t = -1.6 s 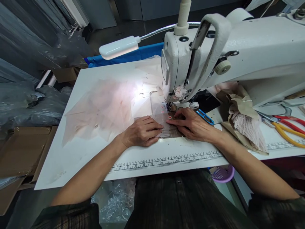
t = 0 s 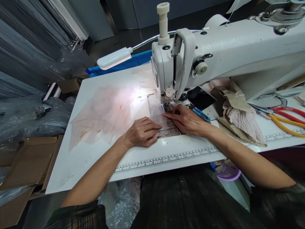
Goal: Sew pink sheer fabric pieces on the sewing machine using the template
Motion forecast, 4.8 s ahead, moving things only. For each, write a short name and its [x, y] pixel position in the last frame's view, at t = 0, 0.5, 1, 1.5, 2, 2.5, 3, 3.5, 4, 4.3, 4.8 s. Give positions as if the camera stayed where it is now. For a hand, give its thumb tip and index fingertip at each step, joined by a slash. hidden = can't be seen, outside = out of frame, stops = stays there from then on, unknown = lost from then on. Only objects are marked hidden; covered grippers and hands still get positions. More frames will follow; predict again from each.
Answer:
pink sheer fabric piece: [157, 118] [158, 119] [157, 118] [156, 117] [158, 116] [158, 116] [160, 116] [159, 116] [159, 115] stops
left hand: [158, 135]/[159, 134] [159, 136]/[160, 135] [159, 123]/[159, 115] [158, 122]/[156, 111] [161, 123]/[160, 116] [161, 123]/[161, 112] [164, 120]/[164, 111] stops
right hand: [173, 121]/[163, 116] [174, 126]/[164, 123] [173, 127]/[163, 123] [173, 127]/[164, 124] [173, 126]/[164, 123] [173, 126]/[163, 123] [174, 125]/[164, 122] [173, 123]/[164, 120] [174, 123]/[164, 121] stops

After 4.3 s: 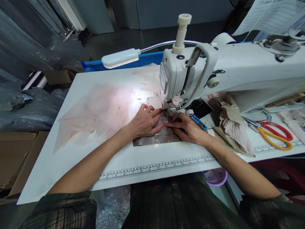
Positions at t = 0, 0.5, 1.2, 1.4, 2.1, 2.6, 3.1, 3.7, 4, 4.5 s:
pink sheer fabric piece: [160, 118] [160, 117] [160, 119] [159, 119] [155, 108] [155, 107] [156, 111] [157, 112] stops
left hand: [163, 125]/[162, 115] [163, 126]/[163, 116] [163, 125]/[164, 116] [163, 125]/[164, 114] [163, 131]/[163, 125] [167, 128]/[162, 119] [163, 134]/[164, 130] [165, 129]/[166, 129] [164, 135]/[166, 132] [165, 134]/[167, 132]
right hand: [174, 129]/[164, 126] [174, 129]/[164, 128] [174, 129]/[164, 127] [174, 129]/[164, 127] [173, 130]/[164, 125] [173, 129]/[165, 121] [177, 124]/[170, 116] [175, 133]/[166, 129] [176, 137]/[167, 135] [176, 135]/[167, 133]

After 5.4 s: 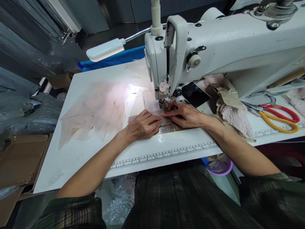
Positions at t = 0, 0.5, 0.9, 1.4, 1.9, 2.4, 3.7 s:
pink sheer fabric piece: [152, 106] [151, 105] [152, 106] [152, 105] [151, 103] [151, 101] [145, 96]
left hand: [159, 125]/[162, 124] [158, 124]/[160, 123] [159, 125]/[162, 124] [160, 127]/[162, 124] [159, 128]/[161, 123] [158, 127]/[161, 116] [158, 121]/[159, 107]

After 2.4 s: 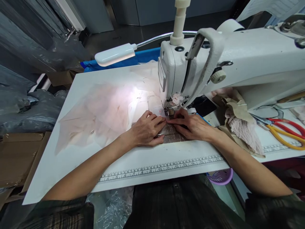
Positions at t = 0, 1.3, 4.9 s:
pink sheer fabric piece: [156, 108] [151, 102] [174, 162]
left hand: [164, 136]/[166, 124] [164, 130]/[164, 114] [167, 145]/[171, 147]

